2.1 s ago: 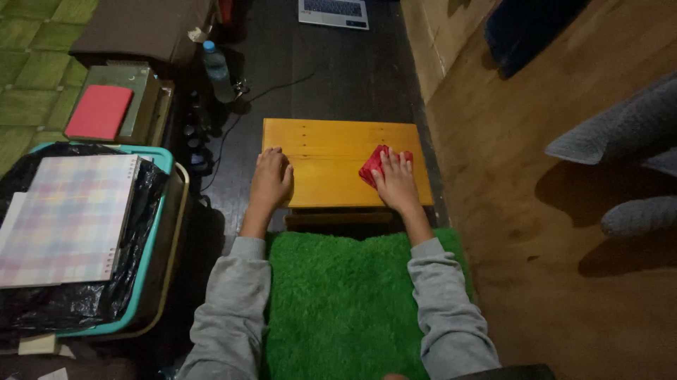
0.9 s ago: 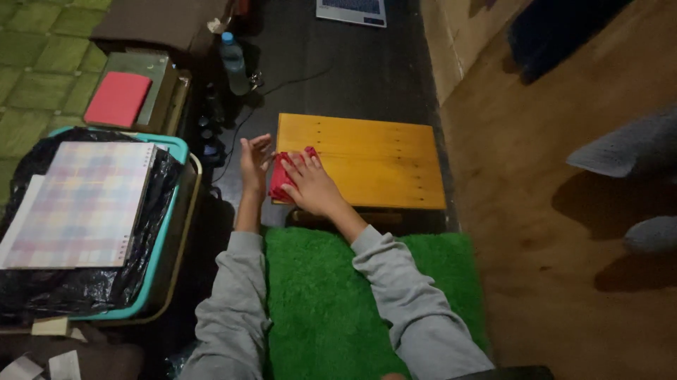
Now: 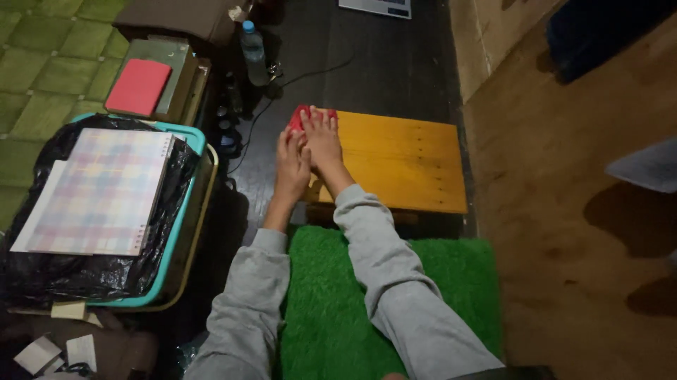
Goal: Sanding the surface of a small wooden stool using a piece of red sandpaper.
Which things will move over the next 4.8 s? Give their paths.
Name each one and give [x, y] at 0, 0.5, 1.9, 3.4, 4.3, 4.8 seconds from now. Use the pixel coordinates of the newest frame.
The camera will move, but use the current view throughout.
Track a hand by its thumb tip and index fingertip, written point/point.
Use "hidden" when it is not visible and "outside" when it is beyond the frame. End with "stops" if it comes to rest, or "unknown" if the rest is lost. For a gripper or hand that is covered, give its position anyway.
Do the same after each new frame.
red folded sandpaper: [311, 121] [379, 125] [381, 182] [311, 116] [431, 148] [422, 181]
left hand: [307, 148]/[300, 132] [332, 170]/[319, 149] [308, 149]/[310, 146] [302, 158]/[293, 126] [324, 165]/[311, 145] [316, 160]/[309, 151]
right hand: [299, 136]/[304, 109] [369, 126]/[381, 107] [370, 189]/[383, 166] [299, 119]/[311, 98] [427, 146]/[443, 134] [412, 185]/[429, 167]

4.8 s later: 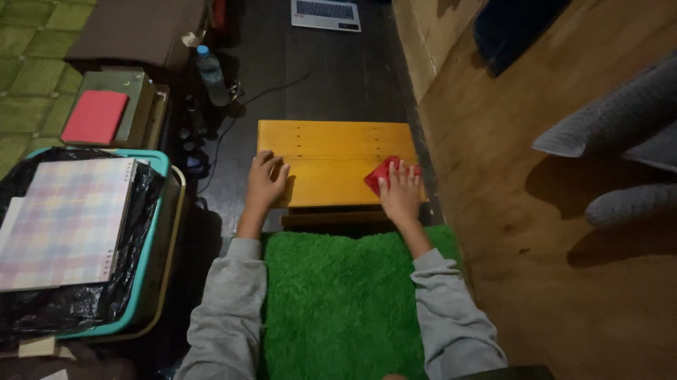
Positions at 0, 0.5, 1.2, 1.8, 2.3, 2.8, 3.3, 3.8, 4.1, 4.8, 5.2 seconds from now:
red folded sandpaper: [389, 175] [309, 189] [266, 172] [264, 133] [287, 127] [343, 126] [390, 136] [395, 167] [393, 162] [387, 133] [366, 156]
left hand: [286, 166]/[279, 159] [244, 155]/[264, 150] [236, 151]/[251, 145] [267, 155]/[258, 136] [290, 170]/[276, 141] [295, 173]/[279, 151] stops
right hand: [380, 180]/[394, 161] [300, 201]/[307, 175] [259, 186]/[256, 163] [254, 148]/[252, 124] [278, 131]/[286, 111] [335, 127]/[345, 110] [383, 138]/[394, 122] [388, 172]/[395, 151] [388, 168]/[396, 148] [379, 135]/[388, 118] [359, 162]/[363, 140]

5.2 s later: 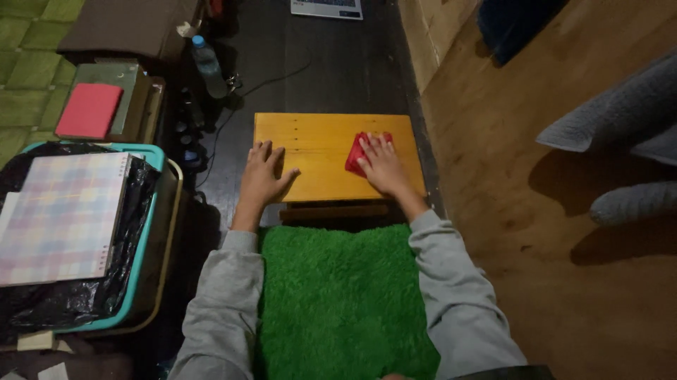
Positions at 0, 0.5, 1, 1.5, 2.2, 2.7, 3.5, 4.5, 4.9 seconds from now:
red folded sandpaper: [366, 153] [373, 173] [386, 170] [341, 177] [344, 146] [375, 129] [302, 162] [291, 164] [286, 182]
left hand: [296, 172]/[281, 149] [297, 171]/[281, 148] [298, 172]/[282, 148] [297, 172]/[281, 149] [292, 168]/[282, 149] [290, 167]/[283, 149] [280, 160]/[279, 152] [261, 152]/[272, 148] [261, 154]/[272, 148]
right hand: [359, 160]/[363, 137] [366, 181]/[367, 159] [379, 177]/[383, 154] [332, 187]/[332, 163] [335, 151]/[340, 130] [367, 131]/[376, 114] [293, 171]/[293, 146] [285, 176]/[282, 150] [282, 197]/[275, 173]

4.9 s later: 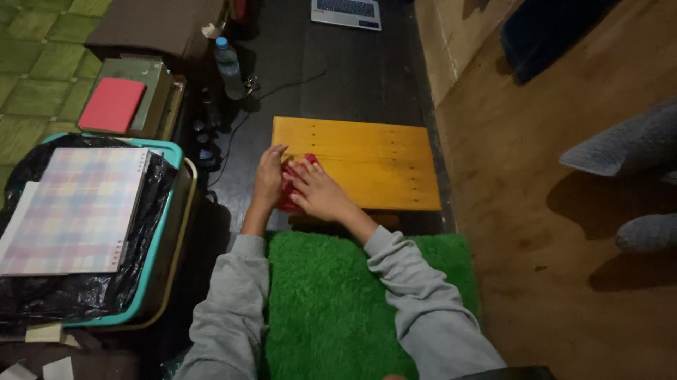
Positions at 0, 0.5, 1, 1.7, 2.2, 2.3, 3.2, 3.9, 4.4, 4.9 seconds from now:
red folded sandpaper: [297, 183] [290, 141] [329, 126] [405, 138] [406, 160] [404, 167] [381, 180] [336, 186] [401, 159] [323, 188]
left hand: [274, 153]/[285, 147] [299, 161]/[291, 144] [307, 171]/[297, 152] [307, 172]/[294, 152] [306, 170]/[294, 152] [305, 170]/[294, 153] stops
right hand: [292, 197]/[286, 173] [279, 161]/[276, 132] [320, 129]/[326, 111] [399, 138]/[410, 123] [400, 164]/[409, 146] [399, 170]/[409, 151] [372, 187]/[379, 165] [327, 196]/[329, 172] [394, 161]/[405, 144] [316, 198]/[318, 171]

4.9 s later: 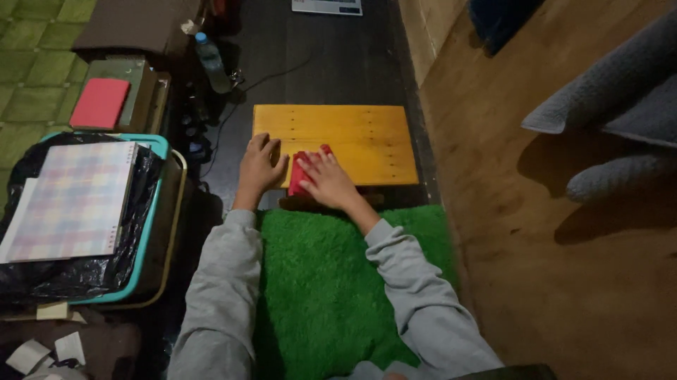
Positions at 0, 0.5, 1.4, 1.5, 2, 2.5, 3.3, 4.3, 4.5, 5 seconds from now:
red folded sandpaper: [309, 171] [367, 137] [299, 168] [297, 169] [357, 131] [369, 117] [297, 167] [269, 170] [267, 163] [276, 128]
left hand: [285, 156]/[277, 140] [284, 155]/[275, 140] [277, 153]/[275, 142] [276, 153]/[274, 142] [277, 152]/[275, 141] [277, 152]/[276, 143] [283, 154]/[277, 144] [216, 143]/[243, 134] [222, 144]/[247, 135] [241, 146]/[249, 137]
right hand: [303, 181]/[303, 156] [358, 140]/[365, 122] [293, 177]/[291, 152] [290, 181]/[286, 156] [348, 136]/[355, 118] [360, 120]/[369, 103] [290, 178]/[287, 155] [264, 184]/[256, 159] [261, 174]/[255, 151] [266, 134]/[269, 113]

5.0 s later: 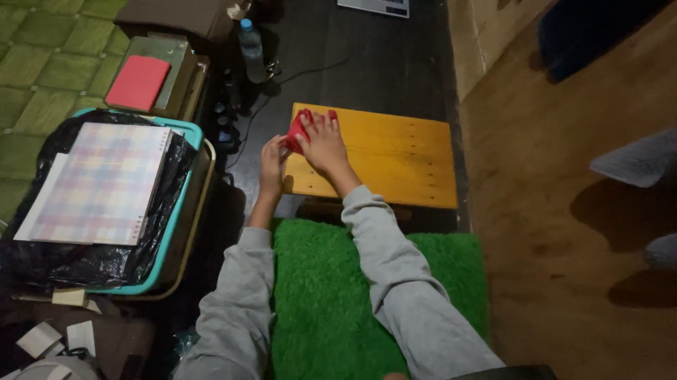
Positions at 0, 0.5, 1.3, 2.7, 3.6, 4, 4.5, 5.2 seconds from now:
red folded sandpaper: [309, 130] [330, 119] [294, 170] [371, 117] [427, 133] [421, 160] [410, 176] [362, 184]
left hand: [271, 144]/[279, 135] [254, 141]/[275, 134] [243, 144]/[274, 136] [319, 169]/[308, 144] [323, 170]/[307, 145] [322, 171]/[307, 147] [321, 167]/[309, 145] [327, 175]/[320, 158]
right hand: [298, 136]/[304, 113] [321, 123]/[330, 103] [285, 185]/[282, 158] [360, 116]/[372, 102] [422, 133]/[438, 120] [411, 166]/[424, 146] [399, 182]/[409, 159] [351, 194]/[356, 168]

